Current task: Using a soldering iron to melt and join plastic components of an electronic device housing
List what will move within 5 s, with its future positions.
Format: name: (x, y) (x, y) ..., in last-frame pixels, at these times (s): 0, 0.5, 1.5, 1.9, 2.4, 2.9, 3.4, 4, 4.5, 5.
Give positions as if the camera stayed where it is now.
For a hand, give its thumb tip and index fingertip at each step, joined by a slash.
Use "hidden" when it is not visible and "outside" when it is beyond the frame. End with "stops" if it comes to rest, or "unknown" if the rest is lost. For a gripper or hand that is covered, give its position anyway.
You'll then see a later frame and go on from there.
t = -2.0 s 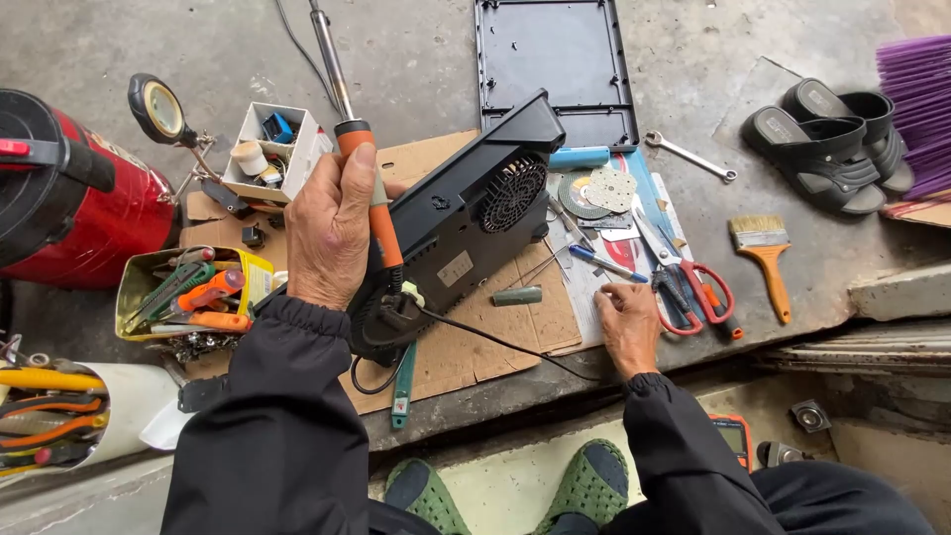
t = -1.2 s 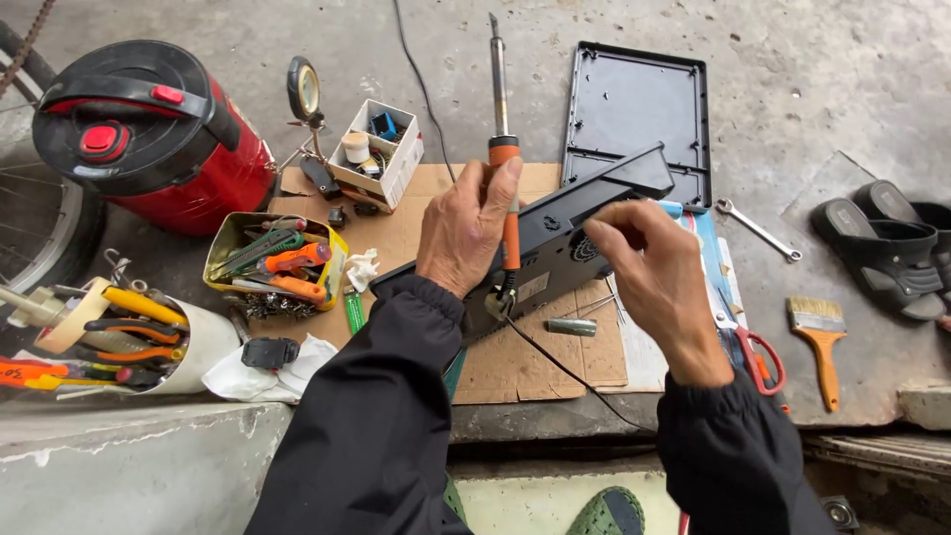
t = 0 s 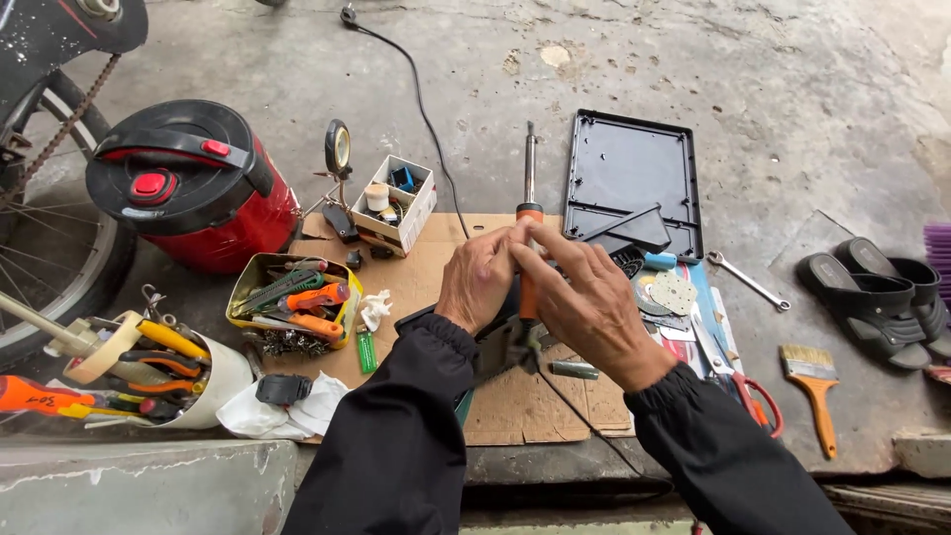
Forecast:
orange-handled soldering iron: (529, 230) (790, 256) (718, 340) (708, 332) (704, 330) (706, 323) (712, 299) stops
black plastic appliance housing with fan vent: (513, 305) (543, 301) (548, 307) stops
left hand: (531, 219)/(530, 263) (529, 258)/(531, 256) (550, 310)/(535, 265) (550, 309)/(536, 265) (549, 309)/(536, 264) (550, 310)/(537, 265) (548, 310)/(537, 265) (548, 309)/(537, 265) (547, 310)/(534, 265) (533, 291)/(541, 265)
right hand: (544, 276)/(507, 246) (861, 272)/(859, 269) (745, 323)/(741, 339) (733, 313)/(722, 324) (725, 312)/(715, 320) (730, 301)/(711, 313) (726, 269)/(708, 299) (725, 272)/(712, 291) (730, 279)/(729, 292) (731, 294)/(736, 298)

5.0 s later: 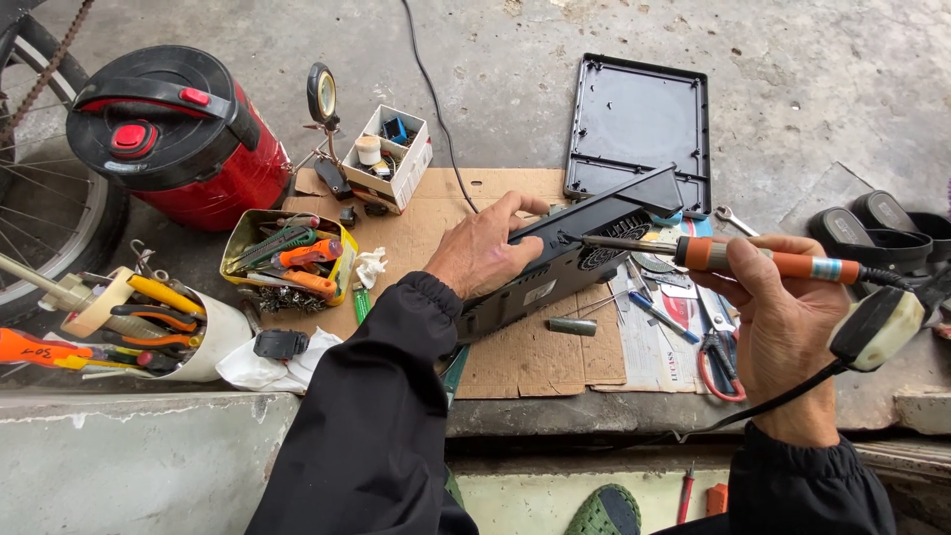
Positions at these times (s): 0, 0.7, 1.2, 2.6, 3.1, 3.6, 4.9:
left hand: (531, 244)/(541, 218) (531, 243)/(546, 220) (542, 236)/(561, 217) stops
right hand: (739, 245)/(745, 249) (731, 243)/(737, 248) (752, 242)/(754, 252) (738, 241)/(746, 250) (736, 230)/(752, 236) (729, 228)/(745, 236) (743, 236)/(753, 245)

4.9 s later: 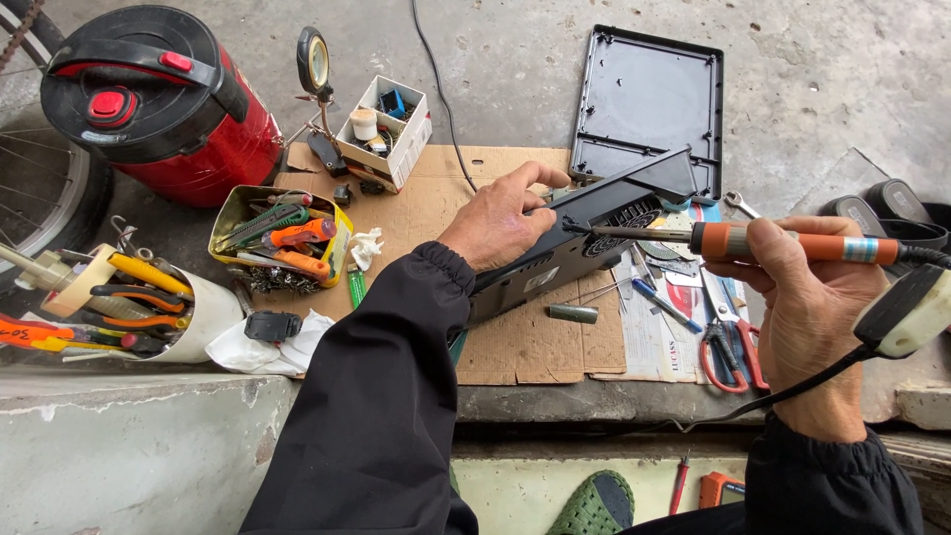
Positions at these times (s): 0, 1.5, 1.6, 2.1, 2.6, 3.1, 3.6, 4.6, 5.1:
orange-handled soldering iron: (736, 242) (740, 240) (741, 242) (752, 259) (683, 286) (656, 281) (647, 277) (598, 291) (613, 266)
black plastic appliance housing with fan vent: (551, 247) (552, 245) (552, 245) (550, 247) (540, 227) (537, 226) stops
left hand: (544, 215)/(562, 192) (544, 214)/(561, 189) (544, 214)/(562, 189) (545, 210)/(566, 191) (539, 199)/(543, 181) (536, 191)/(540, 175) (536, 190)/(539, 173) (528, 187)/(538, 171) (528, 187)/(537, 171)
right hand: (759, 223)/(767, 233) (768, 222)/(770, 235) (764, 224)/(771, 238) (784, 241)/(795, 262) (691, 302)/(702, 274) (656, 301)/(674, 277) (647, 293)/(661, 268) (589, 316)/(597, 289) (600, 293)/(619, 263)

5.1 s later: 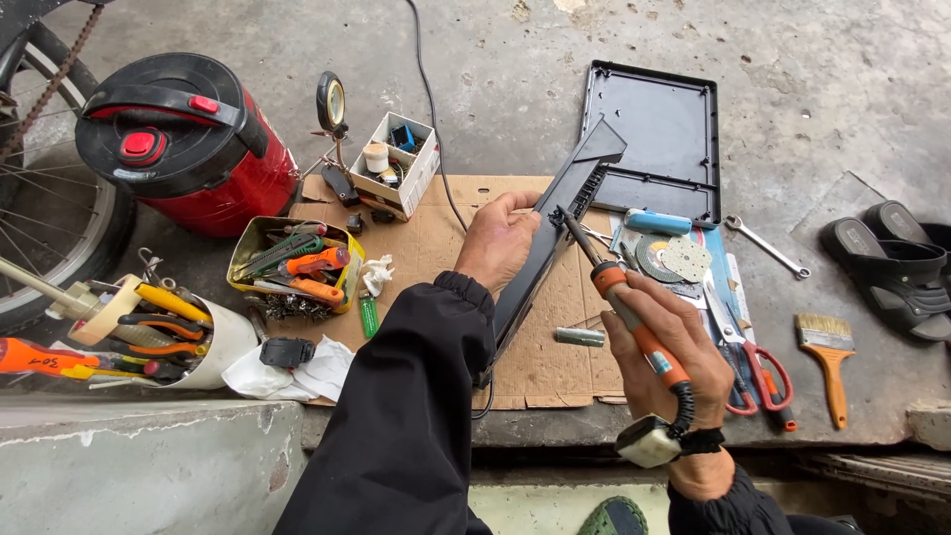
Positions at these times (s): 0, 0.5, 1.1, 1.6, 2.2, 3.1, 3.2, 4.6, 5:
orange-handled soldering iron: (618, 293) (611, 308) (610, 311) (620, 305) (617, 304) (611, 304) (617, 303) (635, 303) (621, 297)
right hand: (607, 318)/(624, 289) (602, 337)/(610, 308) (602, 343)/(606, 312) (611, 338)/(624, 305) (611, 336)/(622, 303) (606, 340)/(614, 303) (612, 331)/(620, 303) (629, 331)/(638, 303) (617, 325)/(623, 296)

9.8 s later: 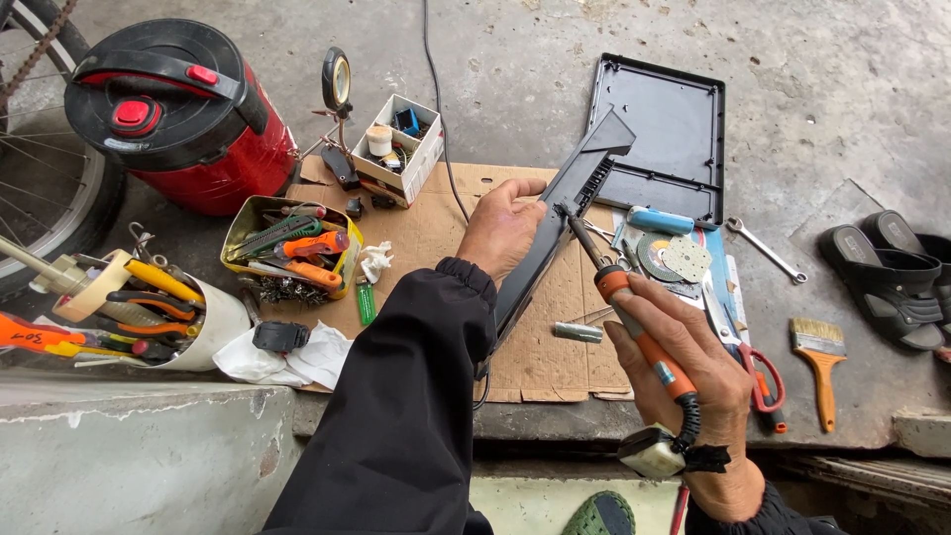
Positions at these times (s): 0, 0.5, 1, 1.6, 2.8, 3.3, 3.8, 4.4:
orange-handled soldering iron: (621, 297) (626, 292) (617, 304) (622, 308) (692, 297) (775, 336) (748, 293) (726, 285)
black plastic appliance housing with fan vent: (542, 241) (542, 240) (541, 239) (541, 240) (539, 243) (538, 275) (524, 279) (524, 276)
left hand: (541, 205)/(547, 188) (541, 205)/(546, 188) (538, 206)/(545, 188) (539, 205)/(545, 187) (546, 211)/(543, 188) (542, 232)/(556, 221) (527, 251)/(537, 228) (545, 229)/(542, 237)
right hand: (612, 331)/(624, 297) (617, 328)/(631, 295) (611, 341)/(622, 305) (615, 343)/(626, 310) (692, 319)/(709, 291) (818, 341)/(795, 330) (781, 286)/(773, 293) (760, 275)/(749, 285)

